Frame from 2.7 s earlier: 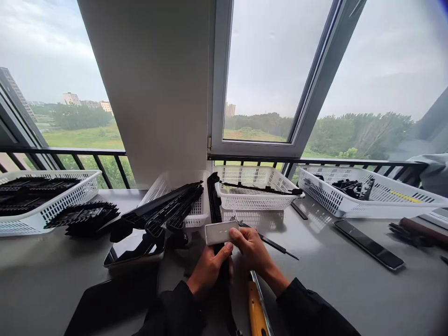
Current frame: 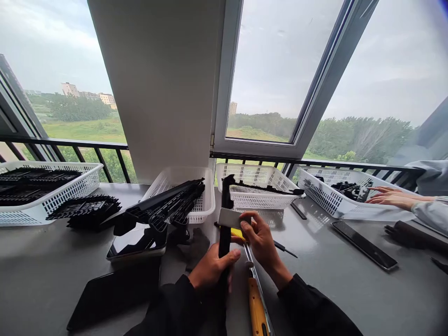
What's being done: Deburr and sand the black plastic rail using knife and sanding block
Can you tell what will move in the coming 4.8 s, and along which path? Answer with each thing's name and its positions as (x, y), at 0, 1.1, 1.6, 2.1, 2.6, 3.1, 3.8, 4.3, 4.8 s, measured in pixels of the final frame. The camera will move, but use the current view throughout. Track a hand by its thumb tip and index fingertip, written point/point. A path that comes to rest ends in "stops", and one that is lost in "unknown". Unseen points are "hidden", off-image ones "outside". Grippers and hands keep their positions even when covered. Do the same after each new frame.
black plastic rail: (223, 256) (223, 259) (222, 258) (224, 259) (221, 264) (218, 264) (215, 263) (226, 266) (215, 261)
gray and white sanding block: (234, 219) (231, 222) (231, 224) (248, 213) (238, 223) (239, 218) (232, 218) (249, 209) (253, 206)
left hand: (241, 247)/(243, 252) (233, 242)/(237, 246) (229, 236)/(233, 243) (230, 238)/(238, 242) (232, 250)/(238, 244) (229, 243)/(235, 246) (222, 226)/(229, 221) (227, 234)/(237, 229) (224, 229)/(229, 239)
right hand: (238, 223)/(239, 222) (238, 218)/(246, 239) (239, 219)/(240, 234) (248, 213)/(256, 230) (245, 217)/(254, 231) (244, 216)/(252, 233) (243, 215)/(247, 233) (252, 211)/(250, 229) (259, 210)/(256, 211)

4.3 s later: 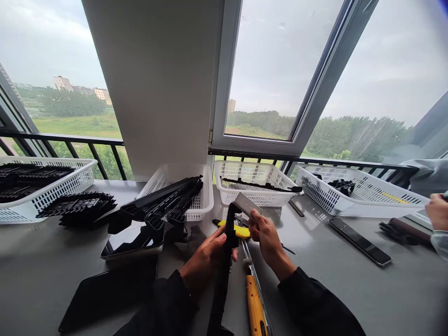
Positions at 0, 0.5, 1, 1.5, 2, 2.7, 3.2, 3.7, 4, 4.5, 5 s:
black plastic rail: (224, 264) (214, 259) (205, 258) (203, 259) (206, 268) (223, 270) (227, 279) (231, 276) (236, 275) (250, 277) (244, 275)
gray and white sanding block: (247, 206) (251, 204) (232, 218) (236, 218) (229, 233) (228, 236) (224, 233) (235, 252) (232, 251) (231, 247) (226, 245)
left hand: (226, 232)/(236, 227) (222, 227)/(228, 237) (216, 222)/(219, 245) (215, 222)/(215, 250) (212, 221)/(222, 253) (230, 239)/(234, 266) (229, 235)/(229, 243) (236, 256)/(233, 257) (236, 245)/(229, 255) (231, 236)/(221, 249) (229, 233)/(222, 243)
right hand: (250, 208)/(249, 226) (258, 207)/(255, 208) (241, 226)/(242, 219) (243, 225)/(242, 213) (240, 237)/(235, 223) (245, 215)/(247, 211) (233, 224)/(234, 222) (257, 208)/(259, 208) (249, 212)/(251, 212) (241, 216)/(241, 221) (235, 217)/(228, 232)

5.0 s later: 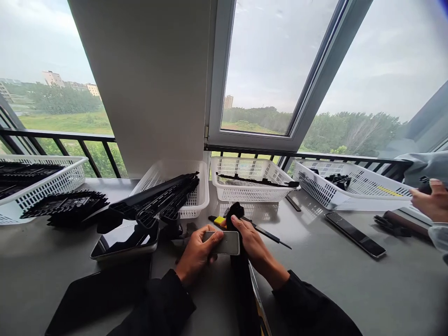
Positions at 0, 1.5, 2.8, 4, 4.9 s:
black plastic rail: (240, 273) (236, 273) (235, 274) (205, 265) (200, 273)
gray and white sanding block: (222, 243) (222, 241) (199, 232) (217, 218) (212, 244)
left hand: (224, 230)/(218, 240) (222, 228)/(217, 239) (208, 226)/(209, 237) (218, 227)/(218, 226) (208, 220)/(214, 219)
right hand: (230, 214)/(224, 229) (233, 217)/(232, 228) (227, 221)/(230, 227) (224, 222)/(225, 211) (222, 251)/(217, 237)

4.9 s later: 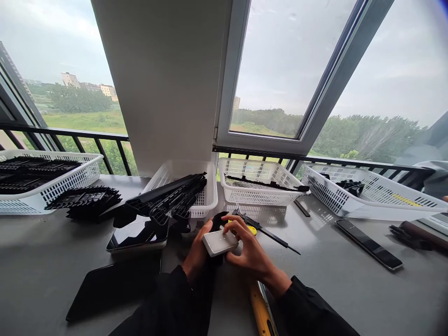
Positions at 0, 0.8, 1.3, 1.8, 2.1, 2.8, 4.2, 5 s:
black plastic rail: (208, 271) (202, 270) (199, 270) (202, 266) (203, 262) (207, 262) (211, 259) (211, 256)
gray and white sanding block: (220, 243) (226, 236) (224, 241) (230, 231) (230, 231) (238, 224) (250, 220) (247, 221)
left hand: (217, 219)/(222, 219) (215, 223)/(217, 219) (217, 220)/(218, 219) (218, 217)/(219, 228) (219, 220)/(218, 236) (220, 218)/(220, 234) (226, 236)/(230, 215) (227, 230)/(227, 213)
right hand: (230, 251)/(225, 237) (228, 243)/(221, 230) (230, 249)/(223, 236) (230, 239)/(225, 224) (232, 238)/(225, 222) (238, 234)/(229, 218) (247, 224)/(241, 211) (242, 229)/(234, 215)

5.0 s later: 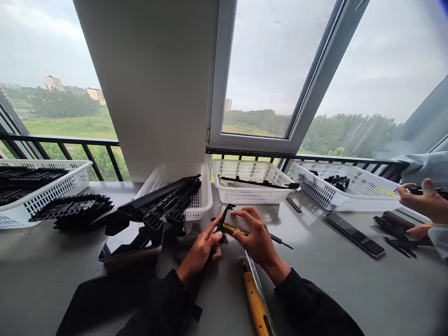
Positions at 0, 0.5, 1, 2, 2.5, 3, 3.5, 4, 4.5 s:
black plastic rail: (207, 259) (202, 263) (201, 262) (209, 262) (207, 262) (211, 263) (215, 267) (212, 264) (208, 262)
gray and white sanding block: (242, 222) (224, 245) (231, 233) (244, 222) (229, 237) (236, 227) (235, 235) (228, 239) (219, 243)
left hand: (223, 232)/(222, 215) (216, 222)/(219, 215) (214, 225)/(217, 213) (221, 229)/(226, 219) (217, 223)/(233, 233) (223, 234)/(233, 228) (219, 234)/(234, 235) unknown
right hand: (237, 230)/(229, 217) (225, 252)/(215, 239) (231, 224)/(231, 238) (244, 211)/(243, 225) (228, 222)/(230, 240) (236, 216)/(238, 227) (234, 226)/(238, 232) unknown

